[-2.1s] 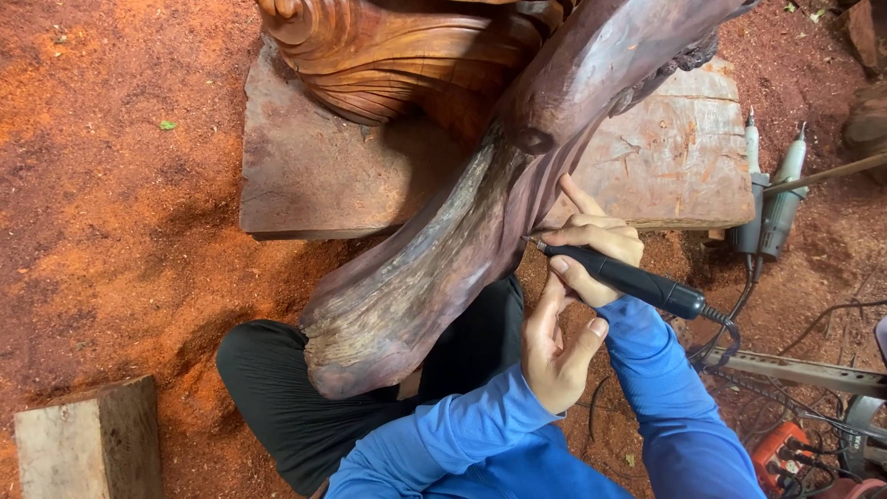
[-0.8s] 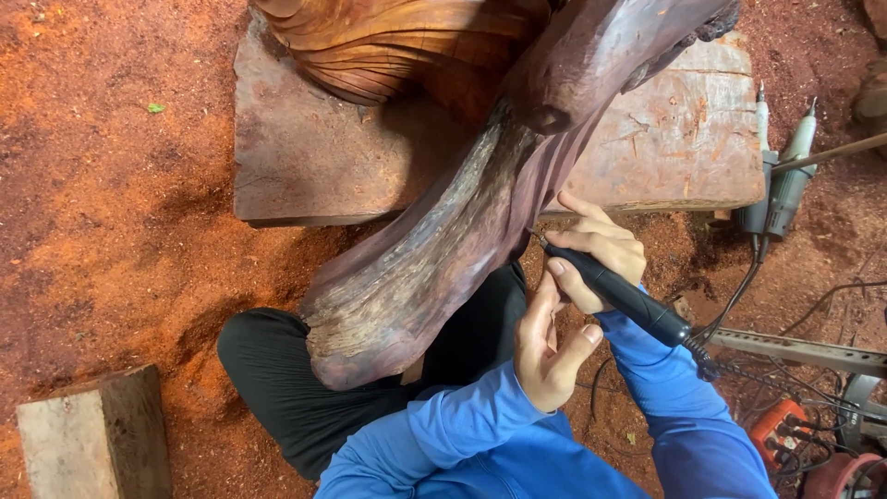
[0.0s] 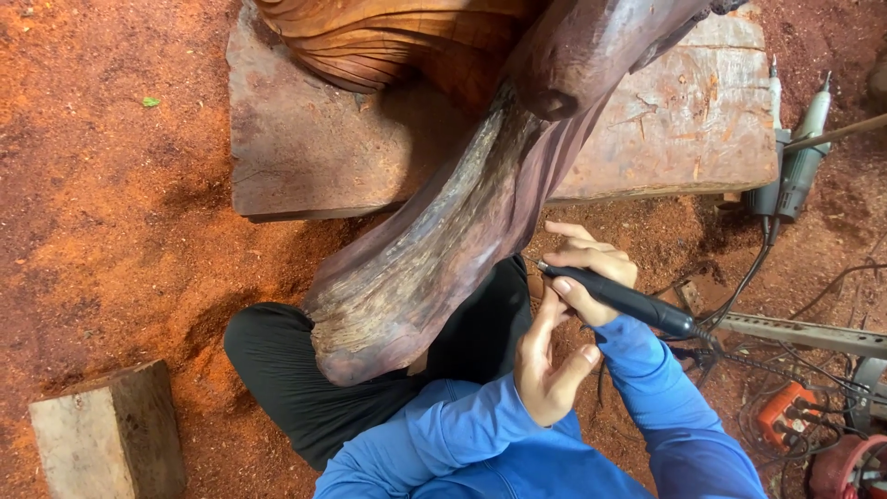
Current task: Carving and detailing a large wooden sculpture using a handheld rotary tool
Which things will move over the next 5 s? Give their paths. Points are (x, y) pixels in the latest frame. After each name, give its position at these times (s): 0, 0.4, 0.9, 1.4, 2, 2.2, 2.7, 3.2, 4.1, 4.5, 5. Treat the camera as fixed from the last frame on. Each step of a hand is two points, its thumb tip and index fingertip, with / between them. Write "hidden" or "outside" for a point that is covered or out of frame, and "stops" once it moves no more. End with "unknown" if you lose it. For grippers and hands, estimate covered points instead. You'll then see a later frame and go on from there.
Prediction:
black handheld rotary tool: (619, 298) (624, 288) (654, 249) (636, 256) (601, 250) (592, 255) (598, 242) (563, 251) (597, 267) (594, 234) (579, 246)
left hand: (589, 350)/(562, 277) (596, 341)/(563, 255) (651, 290)/(617, 192) (631, 284)/(571, 177) (592, 269)/(549, 171) (579, 272)/(536, 174) (569, 265)/(548, 166) (561, 271)/(525, 178) (567, 289)/(533, 191) (569, 260)/(537, 158) (563, 269)/(534, 176)
right hand: (559, 283)/(547, 263) (568, 271)/(557, 236) (608, 193)/(610, 145) (566, 190)/(571, 149) (523, 177)/(528, 139) (516, 186)/(522, 153) (540, 172)/(551, 150) (498, 191)/(507, 156) (546, 211)/(550, 175) (536, 175)/(547, 137) (522, 183)/(529, 157)

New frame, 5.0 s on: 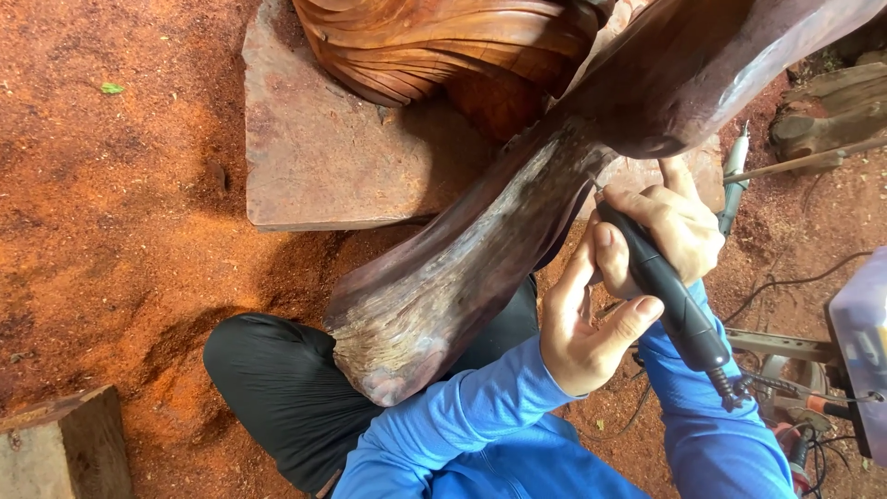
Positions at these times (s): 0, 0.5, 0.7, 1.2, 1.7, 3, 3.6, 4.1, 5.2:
black handheld rotary tool: (663, 286) (647, 298) (648, 314) (634, 288) (652, 301) (665, 299) (670, 298) (675, 300) (676, 303)
left hand: (651, 307)/(618, 216) (632, 320)/(604, 234) (624, 334)/(595, 249) (639, 310)/(588, 225) (647, 326)/(604, 241) (660, 342)/(626, 257) (655, 335)/(626, 250) (655, 338)/(629, 262) (654, 361)/(615, 268)
right hand: (606, 222)/(609, 197) (590, 238)/(588, 213) (588, 256)/(586, 232) (590, 250)/(597, 207) (605, 269)/(600, 227) (612, 272)/(597, 230) (614, 268)/(598, 230) (621, 273)/(601, 236) (622, 285)/(601, 251)

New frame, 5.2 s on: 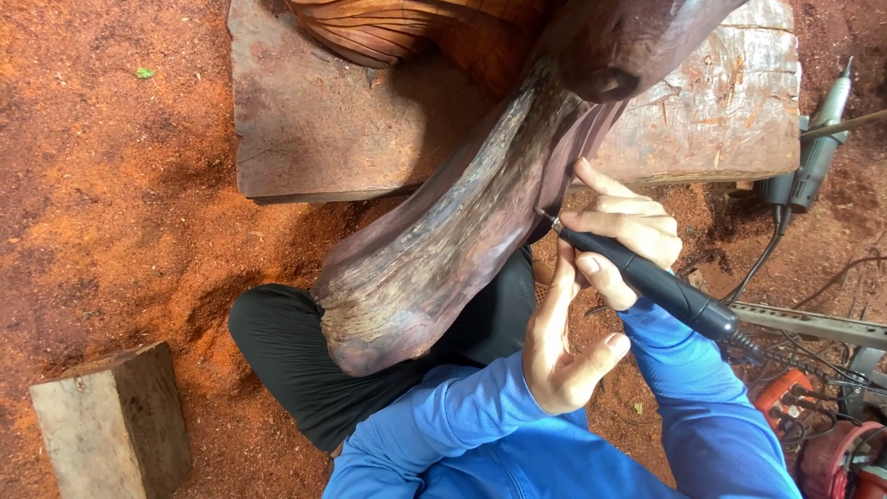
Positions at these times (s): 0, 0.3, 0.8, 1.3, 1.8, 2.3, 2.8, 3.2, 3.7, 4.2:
left hand: (613, 343)/(575, 240) (625, 334)/(582, 230) (624, 317)/(576, 203) (624, 333)/(573, 230) (636, 343)/(576, 235) (634, 343)/(576, 231) (634, 340)/(576, 233) (635, 341)/(573, 234) (622, 354)/(578, 251) (617, 353)/(572, 250)
right hand: (585, 259)/(564, 222) (588, 250)/(570, 212) (584, 242)/(571, 192) (585, 250)/(563, 208) (591, 252)/(566, 212) (594, 253)/(569, 213) (595, 251)/(569, 214) (595, 255)/(568, 218) (587, 262)/(565, 230) (584, 262)/(561, 231)

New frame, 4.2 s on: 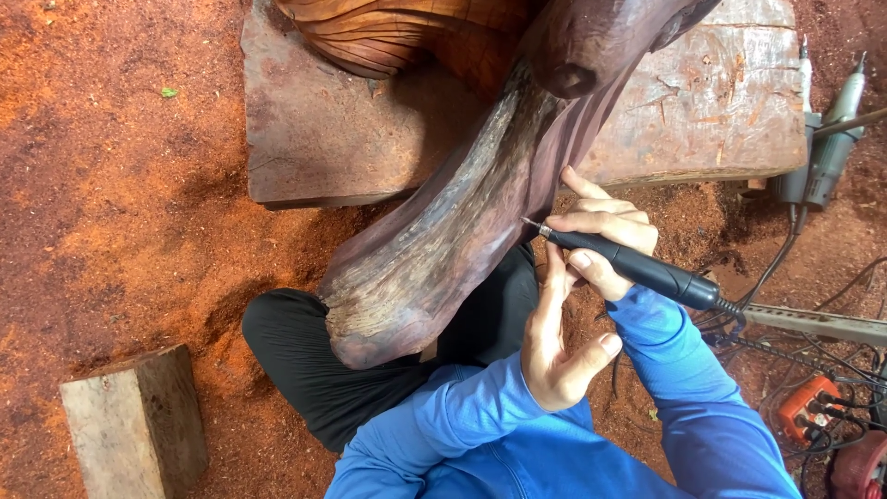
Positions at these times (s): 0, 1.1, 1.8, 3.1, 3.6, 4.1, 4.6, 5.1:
black handheld rotary tool: (632, 266) (622, 277) (627, 270) (653, 237) (670, 225) (717, 224) (695, 227) (735, 209)
left hand: (605, 344)/(560, 244) (599, 357)/(552, 256) (600, 345)/(557, 247) (629, 302)/(573, 178) (651, 277)/(617, 169) (686, 295)/(653, 158) (662, 292)/(596, 157) (708, 275)/(654, 131)
right hand: (573, 255)/(551, 226) (563, 268)/(542, 241) (568, 262)/(548, 233) (583, 213)/(567, 167) (608, 194)/(598, 137) (663, 179)/(670, 117) (627, 182)/(609, 140) (666, 164)/(646, 111)

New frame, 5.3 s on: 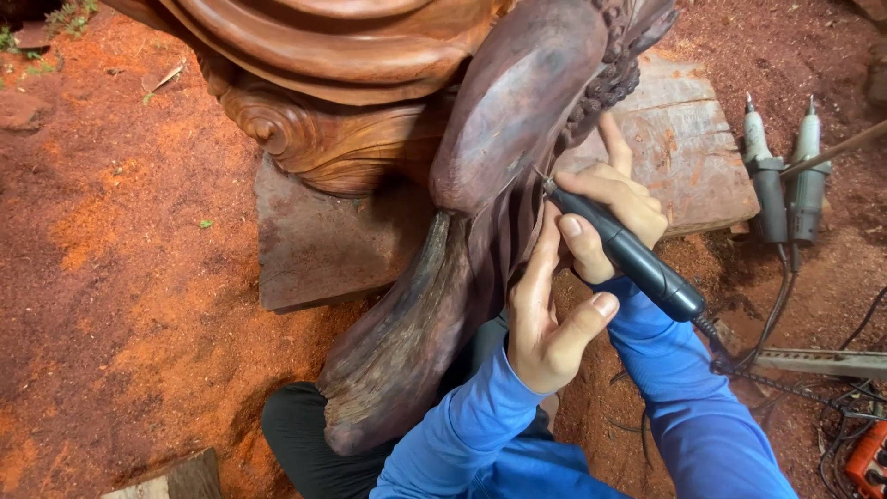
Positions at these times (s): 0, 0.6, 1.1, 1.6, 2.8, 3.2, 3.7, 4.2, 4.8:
black handheld rotary tool: (625, 249) (611, 263) (626, 242) (642, 216) (619, 233) (615, 234) stops
left hand: (611, 307)/(552, 200) (595, 332)/(545, 230) (604, 308)/(556, 205) (623, 270)/(571, 174) (644, 248)/(588, 165) (629, 244)/(575, 168) (622, 239)/(570, 166) stops
right hand: (565, 221)/(553, 179) (546, 241)/(531, 209) (556, 215)/(547, 186) (579, 180)/(562, 152) (586, 178)/(599, 149) (583, 172)/(596, 148) (589, 172)/(599, 146) (595, 174)/(601, 148) (593, 170)/(603, 141)

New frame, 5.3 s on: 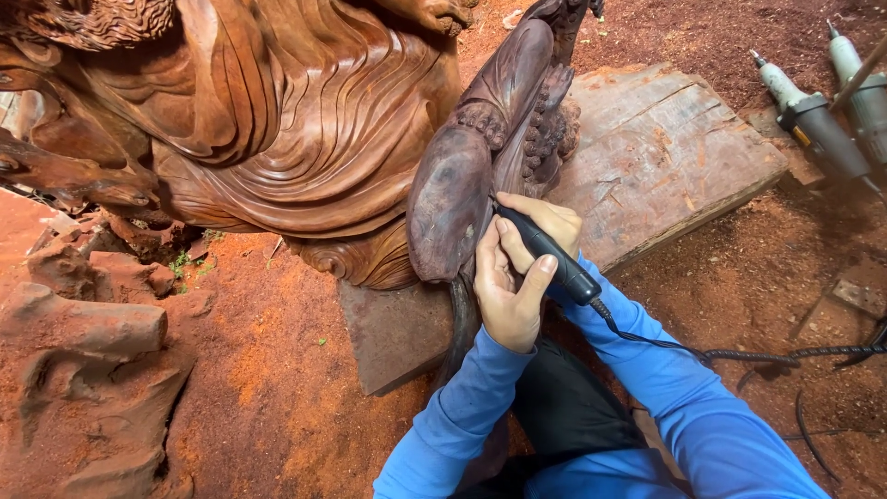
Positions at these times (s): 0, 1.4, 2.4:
black handheld rotary tool: (547, 254) (627, 310) (618, 353)
left hand: (556, 259)/(497, 214) (577, 353)/(573, 321) (630, 414)/(636, 412)
right hand: (501, 220)/(498, 197) (581, 275)/(586, 238) (649, 379)/(583, 363)

